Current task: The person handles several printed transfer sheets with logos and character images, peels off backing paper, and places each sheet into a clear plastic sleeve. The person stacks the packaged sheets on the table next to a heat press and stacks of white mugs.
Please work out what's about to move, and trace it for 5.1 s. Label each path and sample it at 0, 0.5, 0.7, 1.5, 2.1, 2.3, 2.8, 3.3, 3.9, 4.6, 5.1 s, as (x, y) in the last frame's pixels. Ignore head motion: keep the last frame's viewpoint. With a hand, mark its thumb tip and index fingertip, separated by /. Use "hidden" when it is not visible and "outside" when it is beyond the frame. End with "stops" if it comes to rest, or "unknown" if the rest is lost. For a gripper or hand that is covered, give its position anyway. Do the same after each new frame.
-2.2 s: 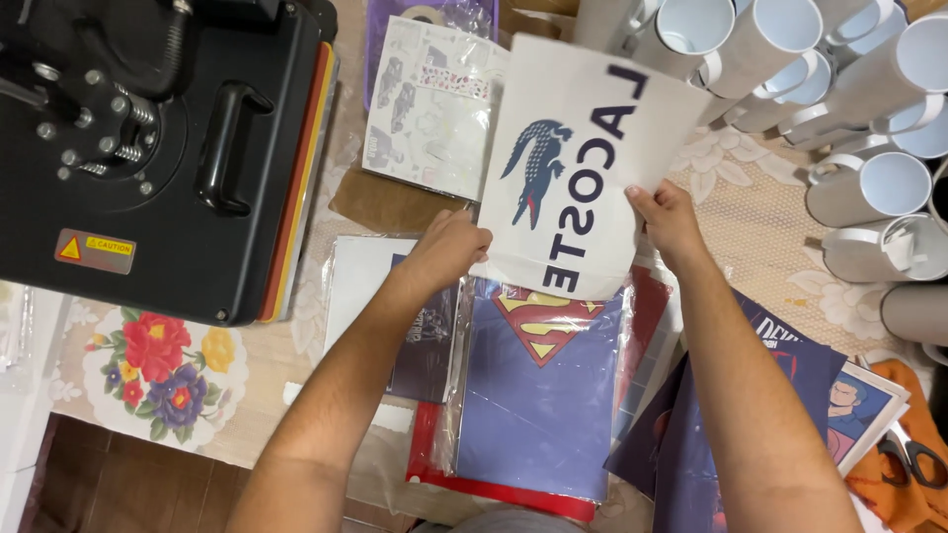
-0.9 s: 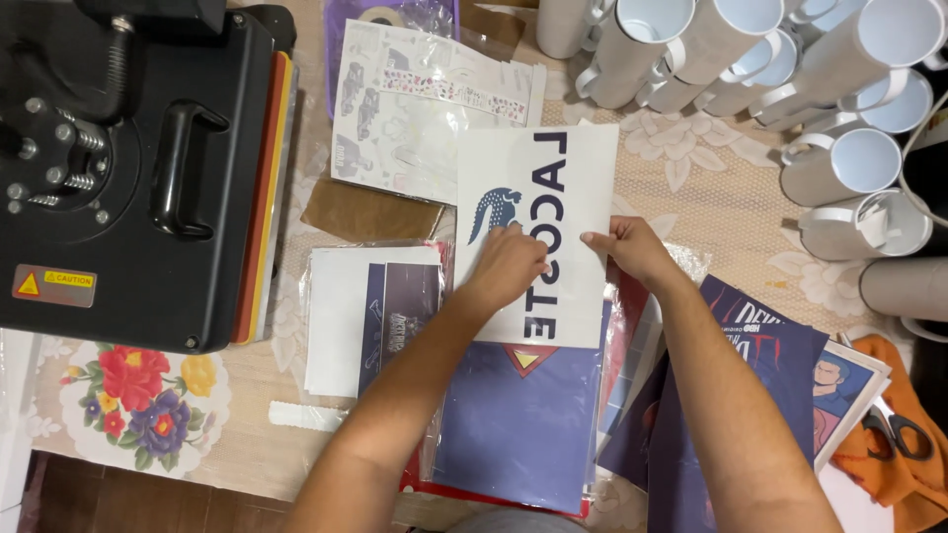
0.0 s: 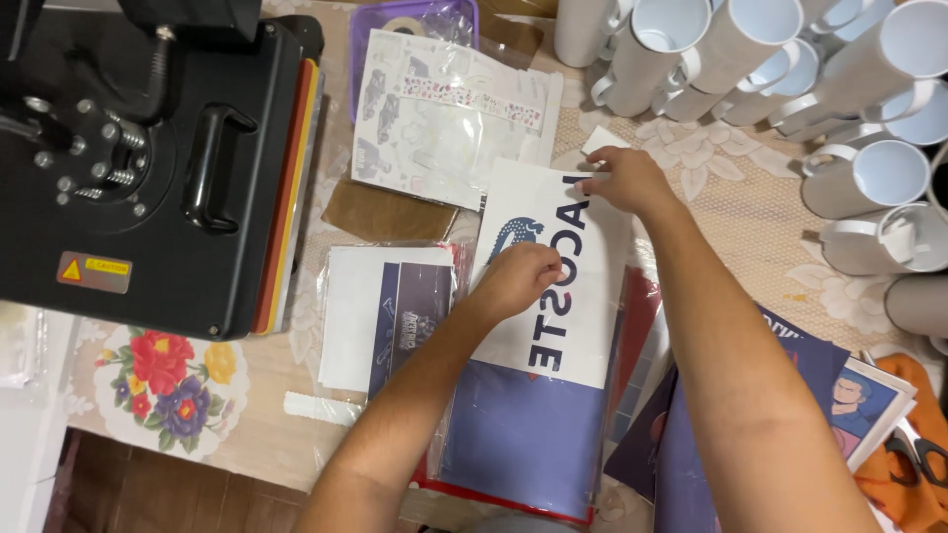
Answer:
white Lacoste logo sheet: (545, 274) (531, 331) (534, 364) (525, 391) stops
dark Welcome to Derry sheet with group of figures: (693, 444) (693, 444) (693, 444) (761, 475) (753, 464) (676, 383) (622, 204) (628, 178) (639, 169) (674, 123) (656, 117)
left hand: (556, 273)/(554, 278) (550, 269)/(546, 273) (552, 270)/(549, 271) (680, 419)/(650, 399) (652, 381)/(645, 381) (571, 311)/(577, 304) (533, 250)/(519, 246) (536, 240)/(527, 238) (548, 244)/(540, 245) (538, 275)/(532, 253) (538, 267)/(536, 268)
right hand: (577, 189)/(589, 164) (560, 235)/(548, 225) (557, 268)/(548, 258) (773, 463)/(817, 453) (769, 421)/(799, 397) (726, 353)/(727, 347) (679, 237)/(678, 234) (684, 225)/(686, 220) (696, 228)/(697, 221) (706, 199)/(704, 196) (675, 200)/(673, 200)

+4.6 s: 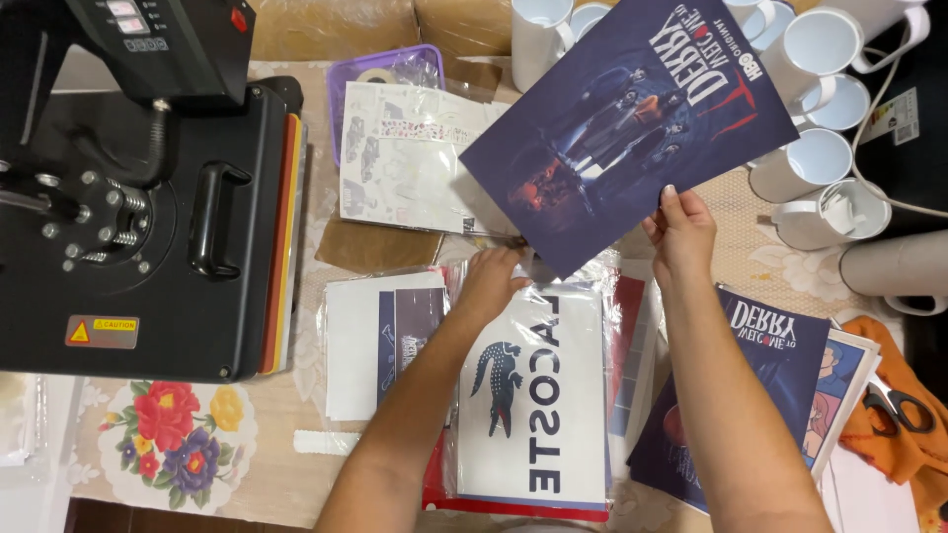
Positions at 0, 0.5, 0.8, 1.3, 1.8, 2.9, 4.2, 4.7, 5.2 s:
dark Welcome to Derry sheet with group of figures: (628, 130) (612, 129) (579, 150) (586, 148) (595, 149) (526, 245) (533, 339) (532, 393) (529, 399)
clear plastic sleeve: (533, 381) (532, 380) (530, 379) (531, 379) (533, 377) (530, 381) (528, 377) (534, 382) (536, 413)
left hand: (528, 283)/(520, 264) (527, 275)/(525, 276) (522, 289)/(532, 278) (536, 296)/(545, 288) (559, 288)/(563, 291) (461, 281)/(461, 278) (531, 267)/(525, 267) (530, 266)/(526, 263) (685, 387)/(661, 365)
right hand: (669, 195)/(668, 193) (643, 200)/(641, 200) (620, 208)/(619, 205) (629, 201)/(627, 199) (634, 202)/(632, 202) (588, 228)/(587, 222) (534, 238)/(534, 233) (551, 278)/(547, 277) (771, 441)/(816, 419)

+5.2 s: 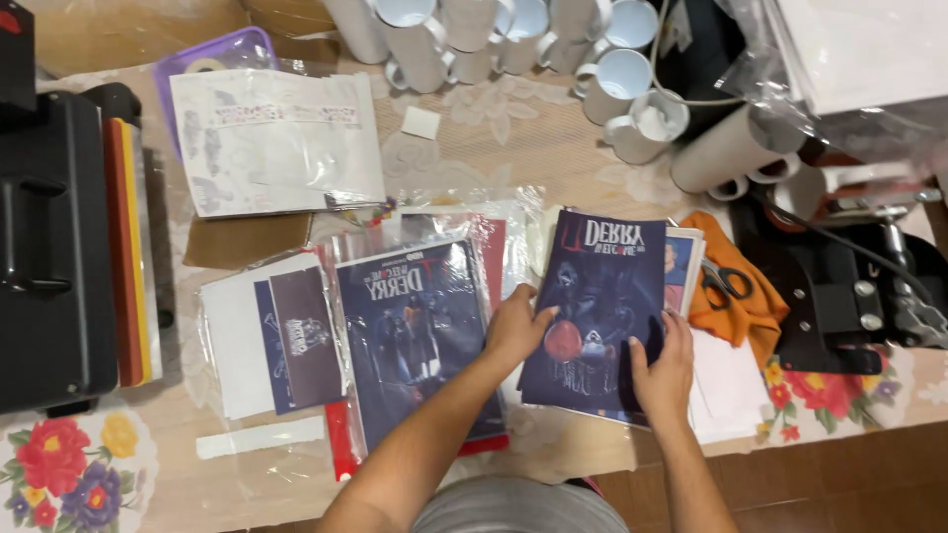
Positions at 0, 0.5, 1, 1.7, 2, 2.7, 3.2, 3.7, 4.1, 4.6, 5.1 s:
dark Welcome to Derry sheet with clown and red balloon: (597, 314) (549, 308) (424, 285) (455, 319) (510, 253) (517, 180) (459, 77) (378, 139) (387, 145) (384, 156) (391, 225)
left hand: (552, 308)/(533, 296) (485, 299)/(488, 299) (446, 359)/(454, 355) (349, 278)/(351, 255) (382, 257)/(369, 228) (372, 245)/(368, 244) (401, 253)/(401, 246) (401, 260)/(403, 256) (340, 268)/(331, 263) (328, 258)/(323, 259) (328, 251)/(323, 252)
right hand: (632, 339)/(662, 310) (605, 321)/(616, 302) (497, 349)/(506, 323) (512, 321)/(518, 323) (563, 266)/(567, 269) (567, 210)/(571, 218) (506, 132)/(518, 139) (442, 156)/(442, 154) (448, 145)/(446, 143) (444, 143)/(440, 140) (447, 205)/(450, 206)

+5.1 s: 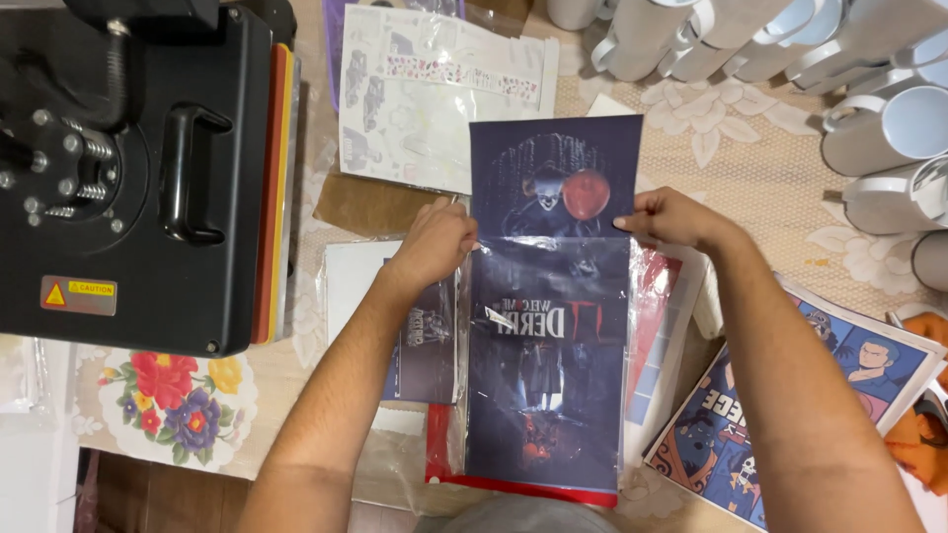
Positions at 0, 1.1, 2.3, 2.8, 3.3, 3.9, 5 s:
dark Welcome to Derry sheet with clown and red balloon: (551, 237) (541, 264) (548, 348) (547, 382) (539, 386) stops
One Piece character grid sheet: (778, 407) (778, 407) (778, 407) (778, 407) (778, 407) (778, 418) (599, 379)
clear plastic sleeve: (547, 364) (539, 367) (548, 380) (552, 386) (572, 402) (610, 451) (610, 451)
left hand: (475, 249)/(469, 249) (554, 251)/(544, 253) (556, 254)/(546, 252) (554, 255)/(545, 253) (582, 275)/(576, 268) (709, 444)/(694, 398) (534, 419)/(529, 400)
right hand: (620, 227)/(622, 230) (554, 158)/(554, 151) (569, 254)/(559, 238) (570, 281)/(561, 269) (647, 280)/(651, 268) (816, 471)/(880, 461) (839, 432)/(867, 417)

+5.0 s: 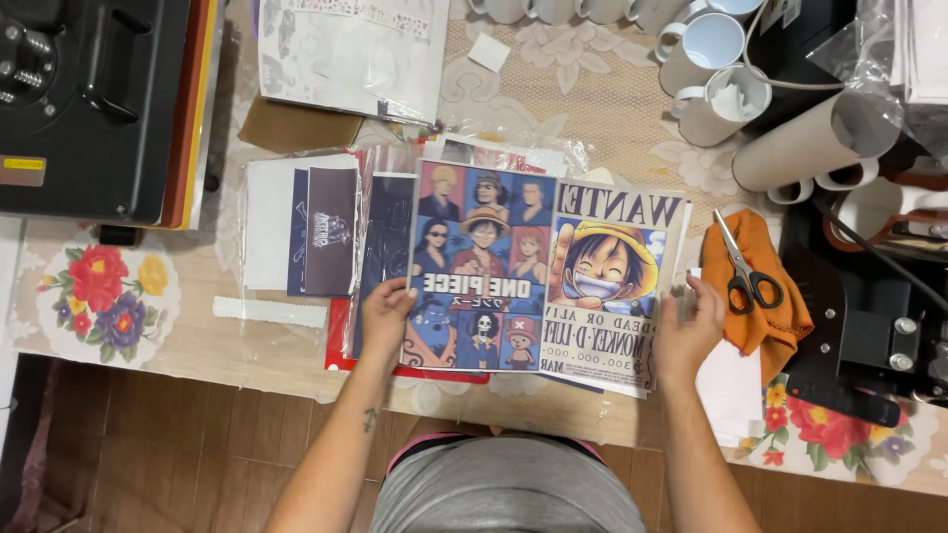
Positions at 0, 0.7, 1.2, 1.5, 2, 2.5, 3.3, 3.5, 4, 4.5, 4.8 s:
One Piece character grid sheet: (480, 268) (480, 218) (580, 71) (609, 35) (514, 37) (468, 67) (482, 32) (471, 33) (467, 68) (459, 95) (442, 152)
clear plastic sleeve: (388, 237) (388, 237) (362, 211) (386, 216) (354, 171) (348, 175) (337, 162) (345, 176) (346, 181) (363, 188) (364, 184)
left hand: (416, 295)/(413, 279) (393, 234)/(390, 218) (405, 144)/(419, 120) (438, 171)/(441, 150) (424, 159)/(423, 158) (406, 173)/(407, 162) (396, 159)/(401, 158) (408, 167)/(413, 161) (401, 167)/(394, 163) (367, 160)/(364, 159) (368, 152)/(364, 152)
right hand: (665, 297)/(683, 279) (544, 237)/(546, 231) (597, 142)/(601, 159) (592, 119)/(590, 125) (526, 106)/(527, 111) (512, 98)/(517, 96) (505, 92)/(506, 94) (496, 97)/(497, 100) (504, 100)/(508, 99) (508, 103)/(510, 102) (493, 145)/(498, 145)

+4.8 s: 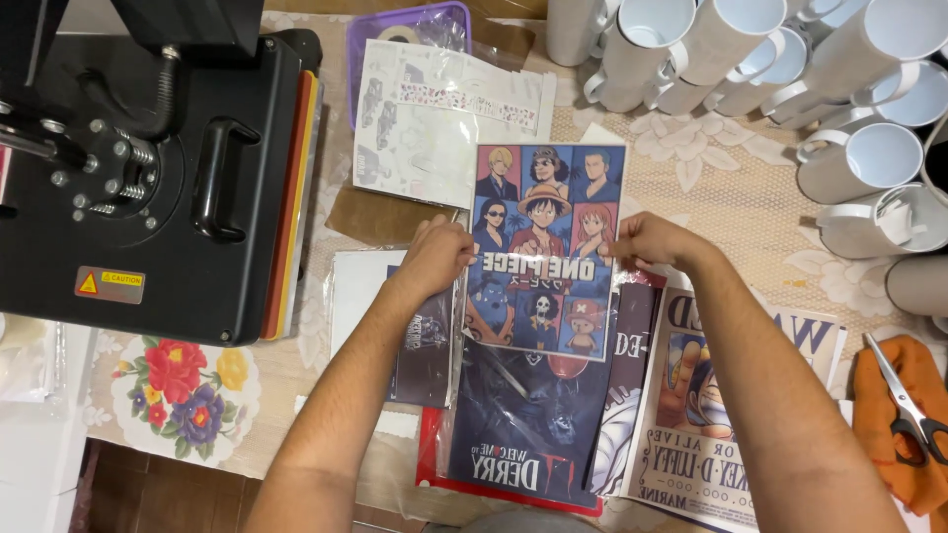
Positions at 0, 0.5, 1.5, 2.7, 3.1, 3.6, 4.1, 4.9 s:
One Piece character grid sheet: (544, 252) (550, 233) (553, 228) (556, 231) (548, 242) (548, 250) (553, 268) (537, 375)
left hand: (472, 260)/(467, 260) (484, 266)/(485, 253) (495, 319)/(489, 321) (500, 317)/(484, 310) (504, 323)/(486, 323) (506, 338)/(485, 338) (515, 292)/(503, 299) (518, 270)/(508, 284)
right hand: (607, 251)/(611, 251) (620, 236)/(621, 234) (619, 232)/(621, 232) (556, 174)/(572, 138) (550, 165)/(568, 136) (563, 158)/(567, 157) (574, 176)/(563, 176) (548, 290)/(543, 285)

